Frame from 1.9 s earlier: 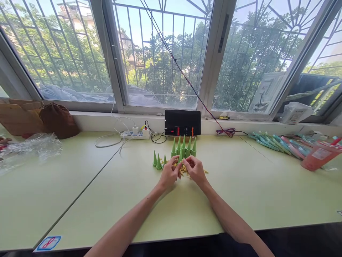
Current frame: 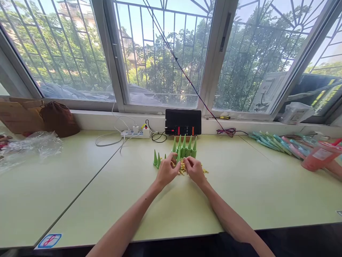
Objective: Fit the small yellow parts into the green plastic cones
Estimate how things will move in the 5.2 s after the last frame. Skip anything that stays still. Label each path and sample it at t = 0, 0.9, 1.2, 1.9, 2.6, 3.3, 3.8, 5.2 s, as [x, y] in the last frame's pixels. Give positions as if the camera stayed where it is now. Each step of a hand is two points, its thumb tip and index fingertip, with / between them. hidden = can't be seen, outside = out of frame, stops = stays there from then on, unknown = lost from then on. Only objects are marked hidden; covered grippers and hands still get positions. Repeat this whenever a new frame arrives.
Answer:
green plastic cone: [178, 158] [176, 177] stops
left hand: [180, 162]/[179, 156] [177, 175]/[179, 169] [176, 162]/[176, 163] [175, 166]/[176, 166] [171, 167]/[174, 169] [173, 167]/[174, 169] [173, 167]/[175, 169] [173, 169]/[173, 173]

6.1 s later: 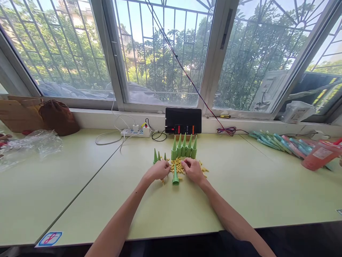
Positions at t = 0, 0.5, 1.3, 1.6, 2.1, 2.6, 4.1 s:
small yellow part: hidden hidden hidden [173, 168] [178, 161] [178, 163] [184, 158]
left hand: [170, 169]/[168, 174] [169, 177]/[163, 182] [170, 178]/[165, 182] [174, 170]/[169, 176] [176, 166]/[177, 168] [179, 165]/[181, 164] [182, 172]/[179, 174]
right hand: [182, 161]/[183, 168] [181, 161]/[184, 168] [181, 161]/[183, 168] [182, 161]/[183, 168] [181, 162]/[180, 166] [179, 163]/[179, 167] [186, 157]/[184, 158]

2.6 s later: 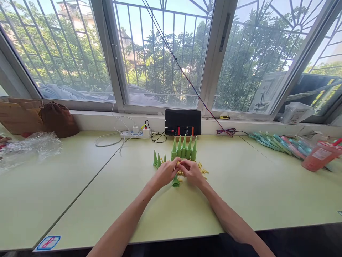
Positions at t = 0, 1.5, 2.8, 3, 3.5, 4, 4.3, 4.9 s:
green plastic cone: [176, 181] [176, 178] [176, 168] [175, 165] stops
small yellow part: [178, 165] [184, 160] stops
left hand: [179, 167]/[181, 165] [182, 174]/[179, 175] [180, 172]/[182, 163] [178, 169]/[181, 159] stops
right hand: [179, 165]/[179, 168] [186, 158]/[184, 160] [186, 158]/[184, 160] [186, 159]/[184, 160] [185, 159]/[184, 162] stops

